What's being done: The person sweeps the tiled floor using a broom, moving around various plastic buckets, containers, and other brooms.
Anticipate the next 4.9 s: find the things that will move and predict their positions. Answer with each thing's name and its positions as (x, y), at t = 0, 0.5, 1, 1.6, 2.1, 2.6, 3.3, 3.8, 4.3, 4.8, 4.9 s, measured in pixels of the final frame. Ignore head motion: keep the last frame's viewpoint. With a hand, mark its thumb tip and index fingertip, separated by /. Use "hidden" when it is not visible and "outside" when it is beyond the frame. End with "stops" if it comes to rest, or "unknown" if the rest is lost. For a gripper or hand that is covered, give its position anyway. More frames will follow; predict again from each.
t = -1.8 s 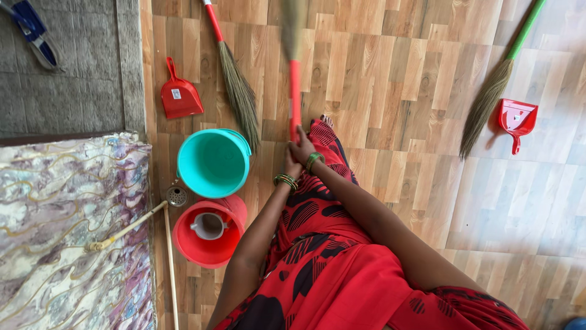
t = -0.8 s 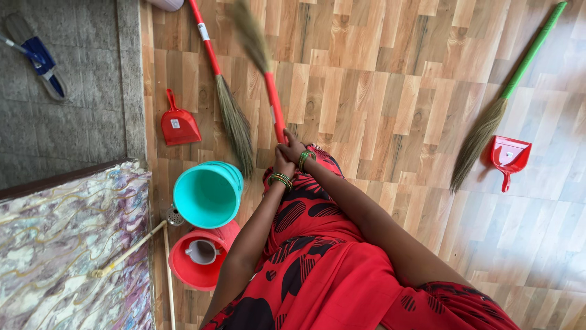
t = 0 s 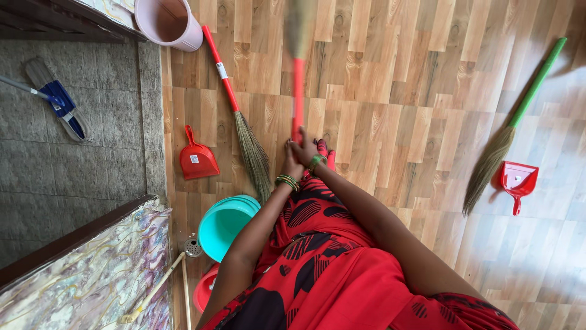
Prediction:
grass broom with red handle: (298, 61) (333, 104) (288, 25) (251, 9) (372, 23) outside outside (392, 13) outside outside outside
left hand: (307, 157)/(288, 137) (308, 165)/(306, 144) (292, 134)/(278, 112) (270, 78)/(265, 69) (323, 110)/(320, 87) (310, 51)/(300, 36) (305, 23)/(298, 2) (311, 37)/(324, 28) outside outside outside
right hand: (289, 141)/(301, 124) (298, 144)/(315, 136) (280, 112)/(294, 91) (253, 67)/(259, 59) (322, 75)/(326, 80) (294, 29)/(307, 32) outside (326, 19)/(335, 33) outside outside outside

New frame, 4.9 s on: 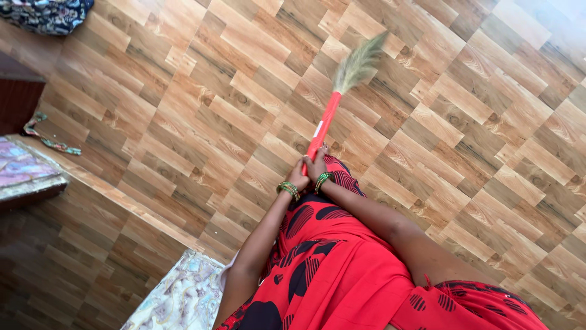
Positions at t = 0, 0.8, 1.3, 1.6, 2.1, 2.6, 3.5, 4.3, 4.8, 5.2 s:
grass broom with red handle: (336, 94) (318, 62) (337, 61) (341, 101) (413, 96) (394, 143) (398, 183) (478, 74) (437, 85) (538, 96)
left hand: (310, 177)/(306, 156) (287, 130)/(286, 113) (292, 148)/(289, 125) (320, 154)/(317, 139) (363, 180)/(360, 159) (363, 187)/(367, 176) (365, 111)/(379, 113) (400, 27)/(422, 18) (396, 44)/(402, 39) (447, 58)/(472, 46)
right hand: (306, 155)/(321, 146) (281, 107)/(293, 105) (289, 122)/(308, 116) (304, 136)/(315, 134) (356, 158)/(371, 150) (360, 164)/(362, 165) (382, 126)/(377, 115) (425, 32)/(420, 40) (424, 44)/(412, 53) (486, 55)/(480, 68)

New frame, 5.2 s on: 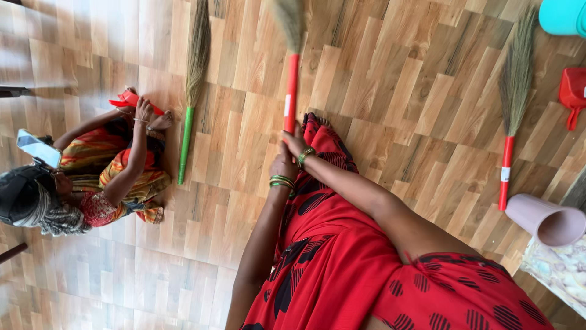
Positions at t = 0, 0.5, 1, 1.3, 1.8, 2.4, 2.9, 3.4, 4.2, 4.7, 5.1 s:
grass broom with red handle: (294, 57) (336, 95) outside (371, 13) outside outside outside outside outside outside outside
left hand: (296, 161)/(279, 144) (317, 143)/(310, 134) (306, 119)/(286, 103) (335, 95)/(326, 76) (293, 61)/(272, 57) (343, 17)/(335, 2) outside outside outside outside outside
right hand: (281, 128)/(289, 119) (303, 126)/(313, 122) (285, 93)/(301, 68) (328, 65)/(344, 60) (269, 55)/(278, 38) outside outside outside outside outside outside

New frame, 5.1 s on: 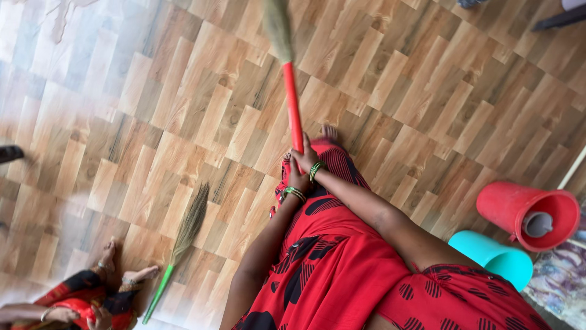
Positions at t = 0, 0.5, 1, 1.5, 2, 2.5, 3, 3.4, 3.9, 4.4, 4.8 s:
grass broom with red handle: (287, 65) (312, 78) outside (316, 23) outside outside outside outside outside outside outside
left hand: (315, 167)/(290, 151) (324, 145)/(307, 129) (353, 89)/(329, 72) (364, 77)/(338, 72) (378, 24)/(355, 17) outside outside outside outside outside outside
right hand: (291, 150)/(305, 130) (299, 132)/(318, 117) (331, 68)/(346, 47) (331, 78)/(334, 61) (350, 8)/outside outside outside outside outside outside outside

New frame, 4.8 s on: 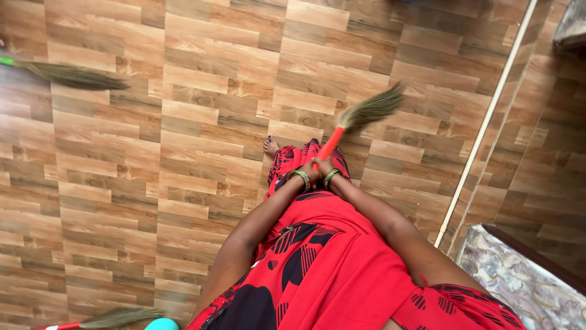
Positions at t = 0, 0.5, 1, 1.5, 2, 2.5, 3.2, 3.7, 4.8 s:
grass broom with red handle: (340, 129) (236, 56) (243, 100) (192, 32) (264, 81) outside (233, 33) outside outside
left hand: (322, 177)/(314, 160) (254, 142)/(240, 126) (252, 157)/(246, 146) (269, 101)/(253, 96) (310, 67)/(318, 72) (297, 21)/(285, 17) (280, 55)/(273, 60) (233, 42)/(204, 41) outside
right hand: (313, 154)/(321, 153) (239, 122)/(249, 107) (234, 140)/(254, 129) (244, 100)/(243, 72) (290, 92)/(281, 81) (275, 16)/outside (257, 71)/(259, 59) (206, 43)/(204, 25) outside

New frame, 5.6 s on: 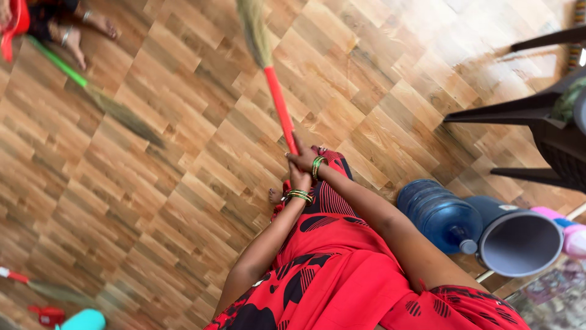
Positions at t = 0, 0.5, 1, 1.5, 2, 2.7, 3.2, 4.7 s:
grass broom with red handle: (268, 69) (281, 134) (235, 209) (265, 230) (219, 270) (213, 210) (227, 237) (180, 307)
left hand: (309, 162)/(287, 148) (304, 196)/(289, 181) (307, 243)/(284, 237) (307, 263)/(296, 251) (287, 266)/(274, 265) (275, 254)/(264, 242) (271, 251)/(267, 245) (239, 285)/(237, 288)
right hand: (286, 153)/(296, 126) (286, 183)/(295, 169) (282, 245)/(274, 220) (292, 258)/(292, 240) (272, 280)/(255, 265) (257, 249)/(254, 222) (261, 260)/(258, 243) (233, 303)/(217, 291)

